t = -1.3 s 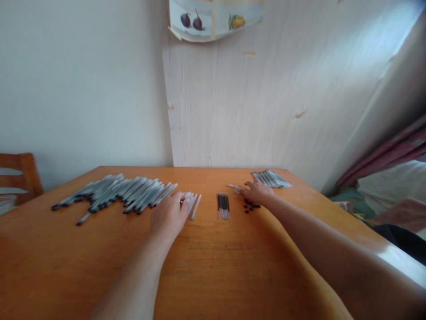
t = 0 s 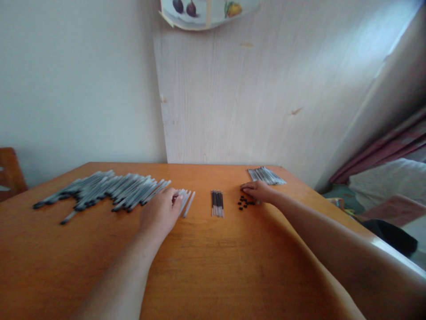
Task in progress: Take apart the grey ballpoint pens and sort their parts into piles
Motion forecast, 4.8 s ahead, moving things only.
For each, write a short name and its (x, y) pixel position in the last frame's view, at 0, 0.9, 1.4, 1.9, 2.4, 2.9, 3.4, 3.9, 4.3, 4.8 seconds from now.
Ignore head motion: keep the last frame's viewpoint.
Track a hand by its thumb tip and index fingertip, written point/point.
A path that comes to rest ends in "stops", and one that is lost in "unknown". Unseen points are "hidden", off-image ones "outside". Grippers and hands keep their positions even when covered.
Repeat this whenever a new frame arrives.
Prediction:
left hand: (181, 196)/(178, 199) (182, 196)/(178, 199) (186, 197)/(183, 200) (185, 196)/(182, 200) (185, 196)/(182, 200) (184, 196)/(182, 199) (182, 196)/(179, 199) (169, 192)/(167, 195) stops
right hand: (245, 191)/(239, 190) (268, 228)/(261, 226) (227, 253)/(216, 250) (213, 261)/(203, 248) (215, 264)/(205, 239) (224, 224)/(218, 216) (229, 216)/(225, 216) (259, 188)/(255, 189) (253, 191)/(251, 188) (250, 193)/(248, 188)

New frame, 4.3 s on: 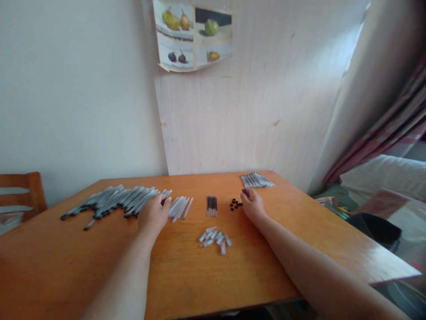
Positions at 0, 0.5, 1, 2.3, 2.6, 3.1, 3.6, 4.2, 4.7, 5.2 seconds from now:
left hand: (170, 198)/(169, 202) (171, 198)/(170, 202) (198, 186)/(197, 186) (200, 199)/(199, 199) (200, 200)/(199, 200) (200, 202)/(199, 201) (200, 202)/(199, 202) (199, 203)/(198, 201) (198, 199)/(197, 198) (193, 194)/(191, 196)

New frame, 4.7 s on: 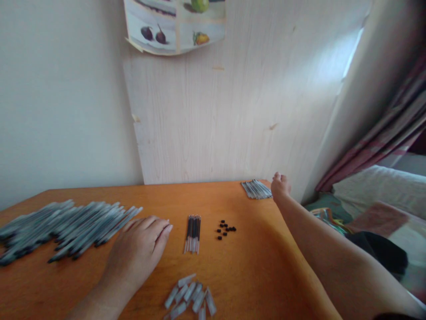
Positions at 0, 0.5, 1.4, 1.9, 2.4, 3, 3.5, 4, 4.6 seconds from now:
left hand: (170, 232)/(171, 227) (162, 225)/(161, 226) (137, 216)/(136, 220) (105, 217)/(107, 219) (106, 226)/(108, 227) (103, 235)/(108, 231) (106, 238)/(109, 235) (110, 239)/(111, 237) (116, 239)/(112, 240)

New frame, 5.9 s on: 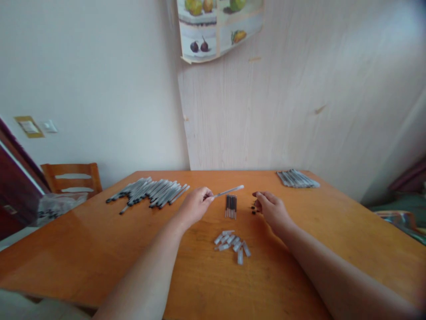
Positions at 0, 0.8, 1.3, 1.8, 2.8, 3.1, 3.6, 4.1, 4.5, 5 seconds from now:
grey ballpoint pen: (222, 193) (235, 203) (231, 201) (224, 195) (222, 194) (222, 194) (199, 184) (197, 184) (201, 185) (206, 188)
translucent pen cap: (240, 188) hidden hidden hidden hidden hidden (232, 214) (233, 231) stops
black pen end plug: hidden hidden hidden (209, 180) (209, 177) (208, 177) (185, 172) (185, 172) (189, 172) (195, 172)
left hand: (212, 198)/(212, 199) (229, 210)/(230, 208) (226, 201)/(220, 185) (227, 195)/(230, 196) (227, 190)/(226, 196) (227, 190)/(226, 195) (205, 179)/(203, 186) (204, 180)/(202, 186) (208, 182)/(206, 187) (213, 185)/(210, 190)
right hand: (257, 194)/(254, 197) (248, 199)/(247, 207) (241, 208)/(241, 215) (238, 208)/(236, 219) (233, 210)/(236, 220) (233, 211)/(235, 219) (234, 215)/(233, 219) (243, 225)/(243, 229) (241, 229)/(244, 237) (242, 232)/(239, 231)

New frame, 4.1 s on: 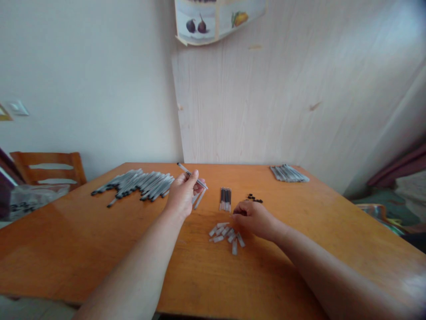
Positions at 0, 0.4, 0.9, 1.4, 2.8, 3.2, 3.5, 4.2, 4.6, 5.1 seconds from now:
grey ballpoint pen: (192, 176) (196, 177) (200, 180) (208, 183) (227, 182) (219, 184) stops
black pen end plug: (178, 164) (184, 163) (190, 164) (204, 166) hidden (235, 197) stops
left hand: (199, 172)/(197, 178) (203, 174)/(201, 180) (208, 177)/(205, 182) (215, 184)/(214, 188) (224, 189)/(220, 186) (222, 185)/(224, 189) (222, 185)/(224, 189) (223, 185)/(223, 190) (227, 191)/(226, 188) (228, 190)/(227, 191)
right hand: (236, 217)/(237, 221) (235, 221)/(237, 228) (236, 224)/(233, 223) (236, 209)/(237, 214) (242, 193)/(240, 202) (238, 196)/(235, 206) (237, 197)/(236, 206) (235, 200)/(236, 207) stops

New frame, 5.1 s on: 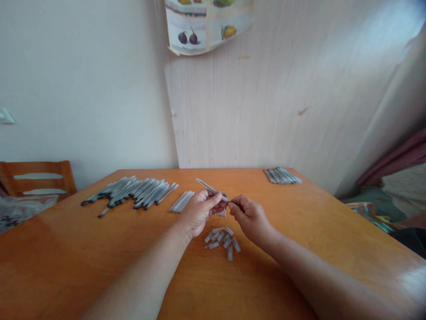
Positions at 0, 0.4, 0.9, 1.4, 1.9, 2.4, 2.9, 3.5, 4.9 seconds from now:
black pen end plug: (230, 203) (230, 203) (230, 203) (230, 204) (229, 205) (230, 205) (229, 204) (228, 205) (239, 194)
left hand: (222, 196)/(222, 197) (221, 195)/(220, 196) (222, 196)/(221, 197) (221, 196)/(220, 197) (221, 196)/(220, 197) (222, 196)/(220, 197) (222, 196)/(220, 198) (221, 196)/(219, 198) (213, 193)/(212, 194)
right hand: (231, 205)/(231, 211) (228, 207)/(231, 207) (230, 207)/(231, 211) (230, 204)/(231, 214) (228, 208)/(229, 211) (228, 209)/(230, 209) (231, 209)/(230, 212) (231, 208)/(230, 212) (242, 198)/(242, 198)

